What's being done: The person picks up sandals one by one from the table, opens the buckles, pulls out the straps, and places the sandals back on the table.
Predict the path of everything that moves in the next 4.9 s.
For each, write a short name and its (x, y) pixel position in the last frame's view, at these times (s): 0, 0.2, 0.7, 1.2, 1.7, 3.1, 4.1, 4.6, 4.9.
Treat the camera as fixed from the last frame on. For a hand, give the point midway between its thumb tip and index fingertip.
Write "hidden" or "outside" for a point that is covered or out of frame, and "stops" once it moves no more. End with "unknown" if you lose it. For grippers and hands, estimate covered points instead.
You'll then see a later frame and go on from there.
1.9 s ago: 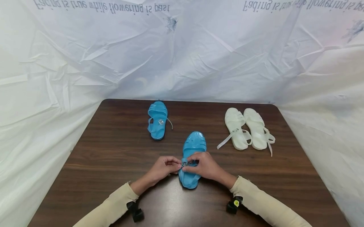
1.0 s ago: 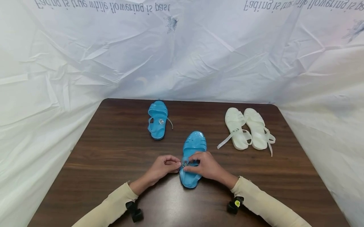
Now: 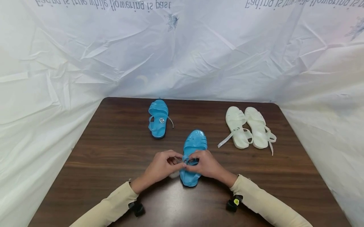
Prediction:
left hand: (186, 163) (186, 162) (189, 159) (187, 156) (176, 160) (193, 165) (189, 165) stops
right hand: (185, 168) (185, 169) (188, 170) (187, 169) (185, 166) (194, 162) (198, 166) (193, 158) (189, 164)

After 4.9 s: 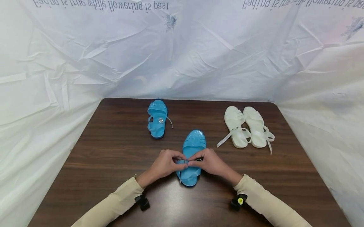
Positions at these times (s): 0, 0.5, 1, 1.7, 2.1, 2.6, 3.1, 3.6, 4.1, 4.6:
right hand: (188, 164) (190, 166) (197, 162) (188, 165) (192, 166) (199, 164) (203, 155) (186, 148) (193, 148) (202, 163)

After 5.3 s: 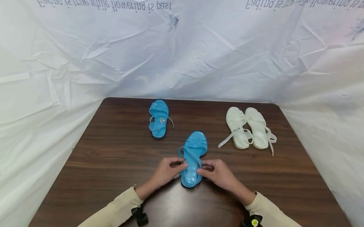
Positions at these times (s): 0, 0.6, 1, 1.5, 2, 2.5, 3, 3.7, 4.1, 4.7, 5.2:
blue sandal: (193, 159) (190, 155) (185, 146) (169, 128) (149, 116) (137, 116) (137, 119) (138, 120) stops
left hand: (188, 164) (184, 158) (179, 150) (161, 132) (139, 120) (128, 119) (128, 121) (130, 121) (132, 122) (131, 119) (134, 116)
right hand: (198, 169) (194, 166) (191, 155) (176, 134) (168, 124) (165, 124) (163, 127) (163, 127) (163, 127) (163, 127) (175, 122)

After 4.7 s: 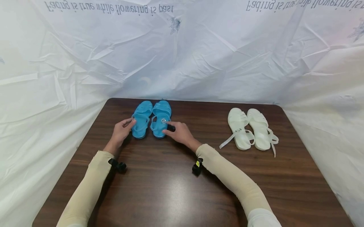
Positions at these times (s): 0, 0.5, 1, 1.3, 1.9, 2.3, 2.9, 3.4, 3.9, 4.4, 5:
white sandal: (239, 129) (239, 129) (239, 129) (239, 129) (239, 129) (239, 128) (240, 128) (239, 128) (238, 130) (225, 130) (202, 138)
left hand: (133, 119) (136, 116) (176, 124) (196, 125) (229, 129) (240, 130) (243, 134) (242, 133) (239, 132) (224, 133) (199, 145)
right hand: (164, 127) (176, 122) (207, 119) (228, 120) (250, 129) (249, 131) (250, 132) (249, 132) (248, 132) (233, 133) (209, 146)

